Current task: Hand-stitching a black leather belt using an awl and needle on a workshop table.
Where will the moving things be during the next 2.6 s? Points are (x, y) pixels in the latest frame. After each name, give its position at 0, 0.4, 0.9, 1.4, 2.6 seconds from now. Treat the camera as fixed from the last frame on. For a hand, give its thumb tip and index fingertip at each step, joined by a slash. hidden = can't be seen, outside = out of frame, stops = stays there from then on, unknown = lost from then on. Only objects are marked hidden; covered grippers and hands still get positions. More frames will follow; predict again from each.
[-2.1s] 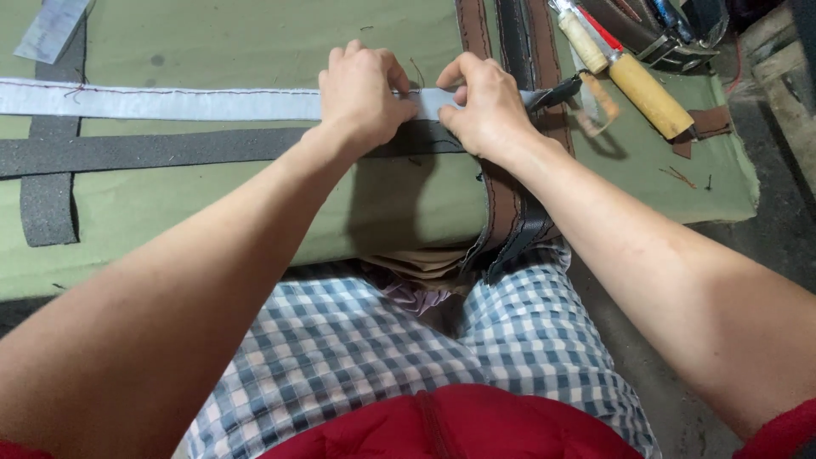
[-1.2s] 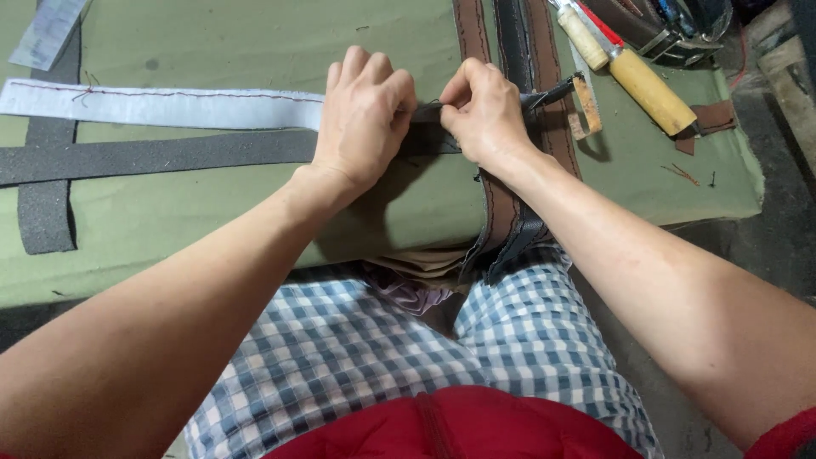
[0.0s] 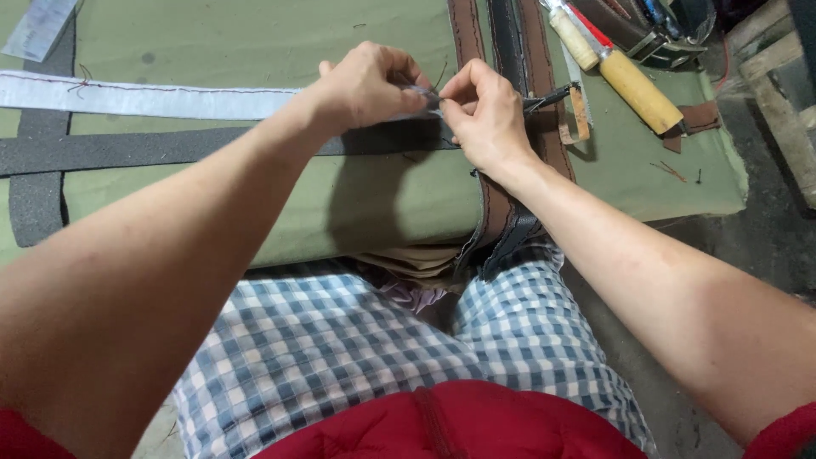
black leather belt with pale lining and buckle: (268, 103) (346, 108) (345, 102) (301, 106) (287, 108)
left hand: (422, 98)/(423, 96) (443, 89)/(440, 77) (424, 73)/(428, 72) (349, 52)/(352, 31) (294, 70)/(304, 70)
right hand: (449, 104)/(447, 98) (448, 108)/(449, 104) (447, 103)/(446, 97) (447, 104)/(445, 98) (427, 111)/(432, 107)

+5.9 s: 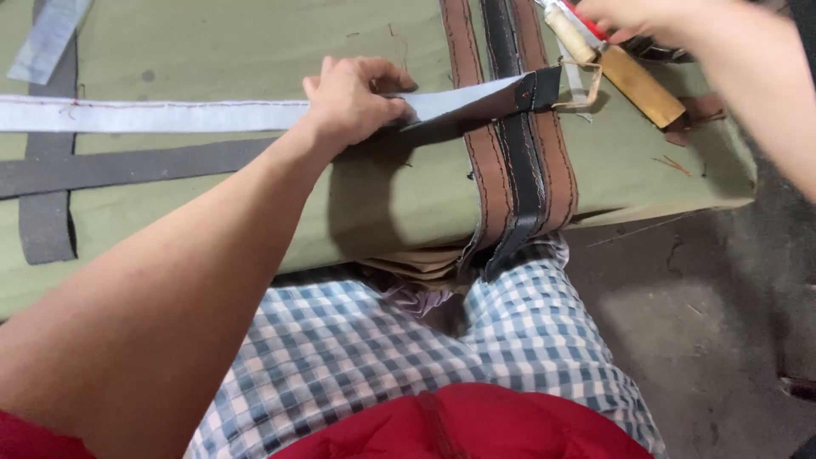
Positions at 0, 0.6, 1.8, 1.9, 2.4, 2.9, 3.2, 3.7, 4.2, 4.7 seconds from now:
awl with pale wooden handle: (567, 33) outside (451, 179) (462, 182) (459, 121) (458, 167) (458, 166) (457, 167) (459, 177) (461, 181)
left hand: (412, 112)/(413, 89) (413, 106)/(418, 79) (411, 104)/(413, 86) (412, 107)/(416, 84) (408, 108)/(393, 88) (403, 109)/(399, 86) (408, 109)/(406, 97) (407, 109)/(404, 101) (406, 99)/(403, 105) (411, 102)/(403, 96)
right hand: (578, 16)/(574, 20) outside (428, 132)/(442, 91) (431, 138)/(443, 106) (420, 70)/(417, 69) (437, 116)/(430, 82) (436, 117)/(431, 83) (436, 120)/(422, 92) (436, 122)/(422, 100) (436, 120)/(430, 88)

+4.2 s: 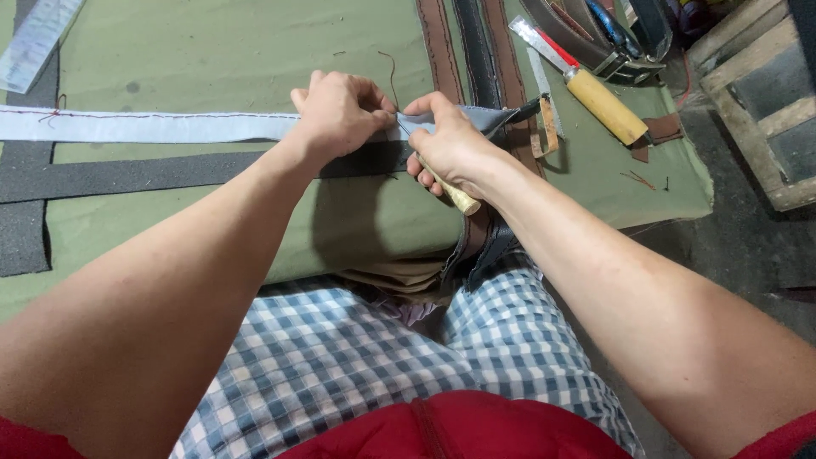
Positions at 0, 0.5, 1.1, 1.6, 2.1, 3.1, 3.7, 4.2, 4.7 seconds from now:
black leather belt with pale lining and buckle: (270, 126) (262, 127) (238, 127) (241, 127) (241, 127) (276, 128) (273, 128) (267, 128) (248, 128)
awl with pale wooden handle: (446, 186) (448, 189) (446, 186) (446, 186) (448, 187) (453, 203) (447, 209) (453, 210) (453, 201)
left hand: (392, 115)/(390, 120) (398, 118)/(390, 112) (380, 119)/(393, 119) (385, 119)/(395, 120) (382, 103)/(394, 112) (391, 113)/(392, 121) (385, 113)/(390, 118) (394, 111)/(396, 119) (381, 113)/(407, 109)
right hand: (423, 136)/(409, 115) (423, 134)/(416, 105) (424, 137)/(418, 99) (424, 140)/(418, 100) (425, 141)/(416, 102) (419, 137)/(411, 118) (418, 135)/(411, 124) (422, 135)/(412, 120) (427, 136)/(412, 112)

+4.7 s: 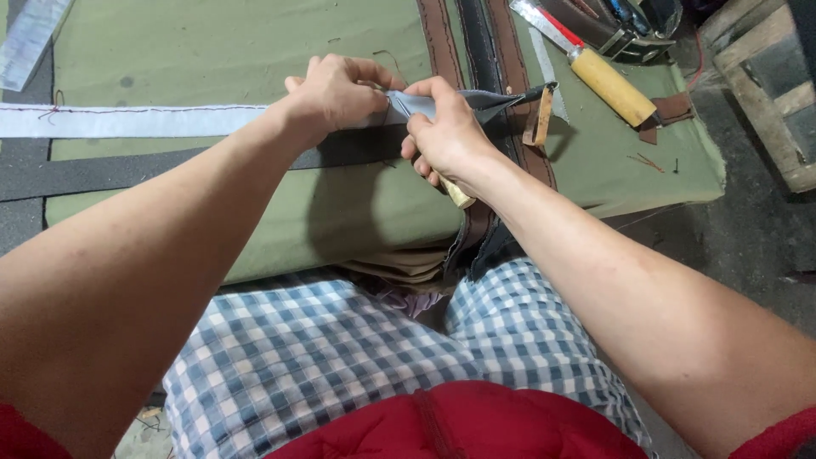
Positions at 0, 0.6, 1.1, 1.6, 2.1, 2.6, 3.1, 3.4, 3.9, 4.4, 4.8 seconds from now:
black leather belt with pale lining and buckle: (240, 119) (243, 119) (239, 117) (274, 116) (284, 118) (279, 121) (284, 119) (281, 120) (280, 122) (320, 123) (320, 121)
awl with pale wooden handle: (451, 189) (451, 188) (446, 176) (443, 188) (436, 191) (432, 183) (431, 169) (446, 182) (413, 115) (426, 129) (431, 131)
left hand: (376, 100)/(403, 95) (391, 94)/(390, 103) (382, 99)/(393, 99) (386, 94)/(389, 105) (382, 96)/(385, 105) (388, 100)/(390, 108) (394, 97)/(393, 101) (393, 95)/(395, 103) (393, 96)/(394, 101) (374, 64)/(393, 78) (411, 74)/(406, 74)
right hand: (423, 121)/(408, 98) (423, 122)/(406, 97) (423, 120)/(405, 95) (417, 118)/(403, 99) (413, 112)/(403, 103) (412, 104)/(412, 102) (394, 119)/(415, 87) (410, 131)/(436, 70) (405, 123)/(421, 84) (411, 123)/(412, 97) (412, 126)/(417, 100)

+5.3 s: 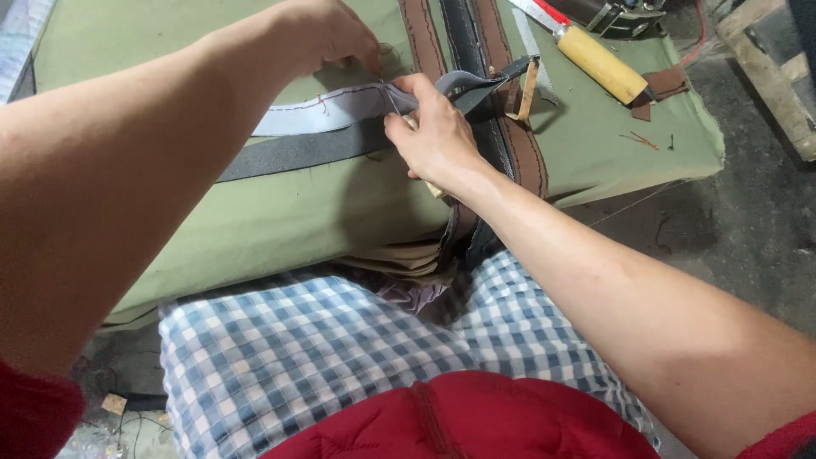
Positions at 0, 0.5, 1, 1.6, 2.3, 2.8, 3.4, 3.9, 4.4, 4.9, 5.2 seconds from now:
black leather belt with pale lining and buckle: (291, 120) (307, 120) (286, 118) (285, 119) (283, 119) (275, 122) (286, 119) (279, 119) (288, 118) (225, 121) (250, 119)
dark red stitching thread: (369, 51) (366, 53) (374, 57) hidden hidden hidden hidden (372, 76) (366, 67) hidden hidden
left hand: (377, 69)/(374, 64) (365, 76)/(343, 45) (373, 21)/(361, 14) (359, 35)/(359, 42) (346, 55)/(396, 83) (366, 54)/(366, 53) (397, 74)/(373, 83) (362, 72)/(356, 80) (357, 61)/(336, 61) (384, 84)/(367, 83) (379, 85)/(372, 85)
right hand: (394, 115)/(394, 88) (398, 117)/(409, 60) (395, 117)/(402, 83) (397, 115)/(399, 96) (396, 115)/(400, 92) (395, 116)/(398, 96) (394, 117)/(399, 97) (396, 117)/(399, 96) (394, 114)/(418, 56) (393, 111)/(393, 91) (392, 114)/(388, 84)

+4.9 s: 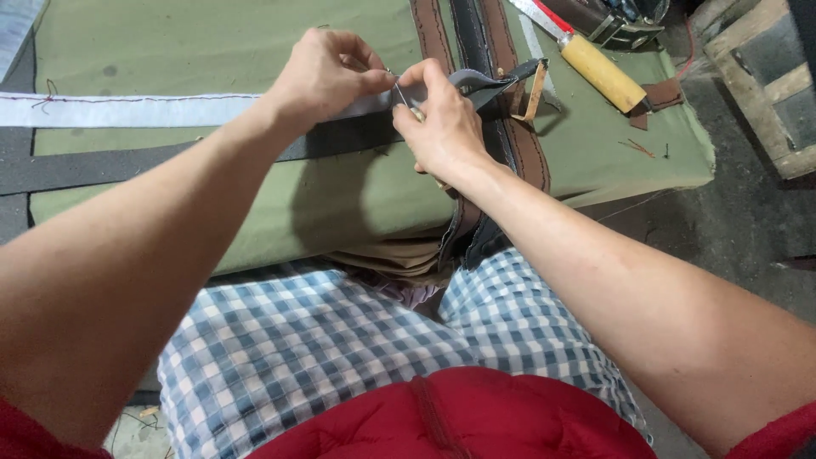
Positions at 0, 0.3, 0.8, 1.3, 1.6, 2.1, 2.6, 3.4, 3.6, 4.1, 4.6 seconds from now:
black leather belt with pale lining and buckle: (236, 108) (260, 108) (266, 106) (260, 109) (265, 109) (267, 111) (240, 109) (202, 109) (199, 108) (197, 107) (192, 108)
awl with pale wooden handle: (417, 115) (416, 112) (429, 165) (432, 136) (432, 169) (439, 178) (419, 130) (417, 154) (419, 163) (415, 152) (414, 156)
left hand: (395, 81)/(379, 79) (389, 82)/(382, 82) (388, 79)/(379, 81) (374, 84)/(385, 85) (381, 85)/(383, 89) (381, 77)/(385, 82) (381, 62)/(380, 73) (383, 70)/(386, 75) (385, 69)/(378, 80) (382, 71)/(382, 74) (382, 76)/(378, 81)
right hand: (404, 107)/(405, 88) (403, 110)/(400, 81) (406, 111)/(396, 79) (396, 86)/(399, 97) (404, 116)/(390, 77) (401, 121)/(400, 73) (398, 97)/(385, 66) (399, 114)/(399, 64) (399, 113)/(398, 58) (393, 115)/(393, 61) (390, 112)/(395, 59)

